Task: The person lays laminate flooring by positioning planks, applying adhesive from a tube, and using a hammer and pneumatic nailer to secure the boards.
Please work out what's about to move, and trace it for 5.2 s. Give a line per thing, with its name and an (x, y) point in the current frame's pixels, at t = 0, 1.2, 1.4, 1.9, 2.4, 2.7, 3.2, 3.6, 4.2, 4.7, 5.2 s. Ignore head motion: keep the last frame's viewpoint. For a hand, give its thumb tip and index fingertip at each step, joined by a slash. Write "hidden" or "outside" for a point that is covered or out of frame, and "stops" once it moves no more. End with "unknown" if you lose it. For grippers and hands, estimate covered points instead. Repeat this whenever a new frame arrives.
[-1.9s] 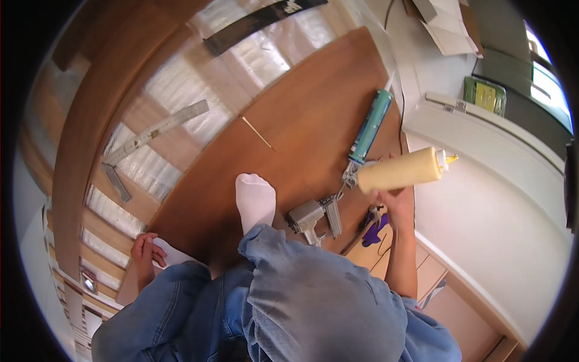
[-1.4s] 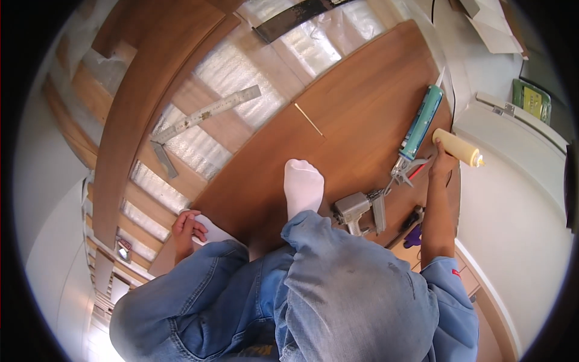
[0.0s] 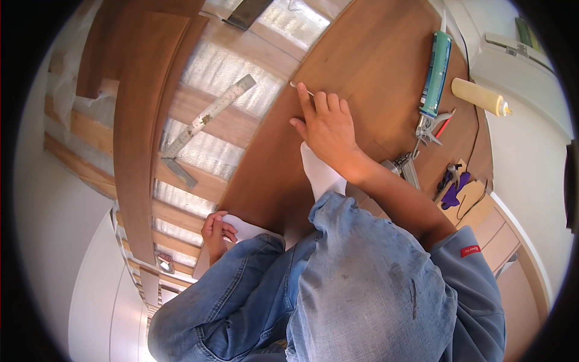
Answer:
right hand: (297, 121)/(302, 88) (336, 138)/(339, 113) (334, 138)/(338, 112) (329, 131)/(335, 105) (287, 116)/(289, 84) (296, 120)/(304, 87) (327, 142)/(339, 113) (331, 137)/(338, 115) (458, 177)/(460, 173) (373, 146)/(370, 125) (350, 142)/(340, 111)

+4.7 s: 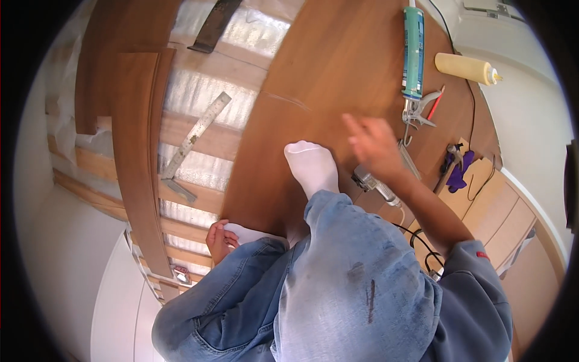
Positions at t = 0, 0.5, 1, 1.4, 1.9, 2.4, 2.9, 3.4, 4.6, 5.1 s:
purple cloth with black trim: (460, 171) (460, 171) (460, 171) (460, 171) (460, 171) (460, 171) (460, 171) (460, 171) (460, 166) (448, 231)
claw hammer: (447, 168) (447, 168) (447, 168) (447, 168) (447, 168) (447, 168) (447, 168) (449, 174) (440, 207) (440, 207)
right hand: (358, 140)/(351, 118) (334, 139)/(318, 110) (335, 138)/(317, 112) (337, 139)/(319, 114) (295, 118)/(275, 93) (429, 137)/(434, 125) (453, 177)/(455, 181) (444, 169)/(449, 178) (457, 168)/(457, 167) (485, 183)/(488, 179)

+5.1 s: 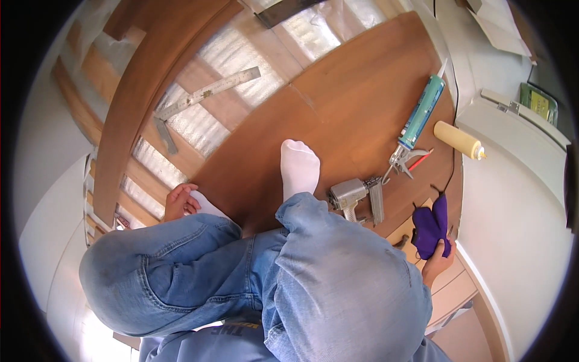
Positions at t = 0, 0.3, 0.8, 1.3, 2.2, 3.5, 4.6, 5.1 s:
purple cloth with black trim: (431, 229) (351, 139) (322, 97) (347, 138) (351, 138) (329, 117) (405, 242) hidden
metal try square: (199, 96) (199, 96) (199, 96) (199, 96) (199, 96) (199, 96) (199, 100) (156, 173)
red pencil: (420, 161) (420, 161) (420, 161) (420, 161) (420, 161) (420, 161) (419, 162) (387, 160)
left hand: (187, 187)/(195, 188) (189, 189)/(198, 187) (190, 190)/(199, 189) (189, 191)/(198, 189) (189, 190)/(197, 188) (189, 190)/(197, 188) (171, 135)/(161, 139) (139, 194)/(133, 194)
right hand: (442, 239)/(445, 237) (373, 168)/(388, 148) (297, 111)/(293, 83) (330, 152)/(323, 130) (345, 141)/(335, 118) (313, 131)/(294, 117) (422, 161)/(424, 161) (426, 154)/(427, 154)

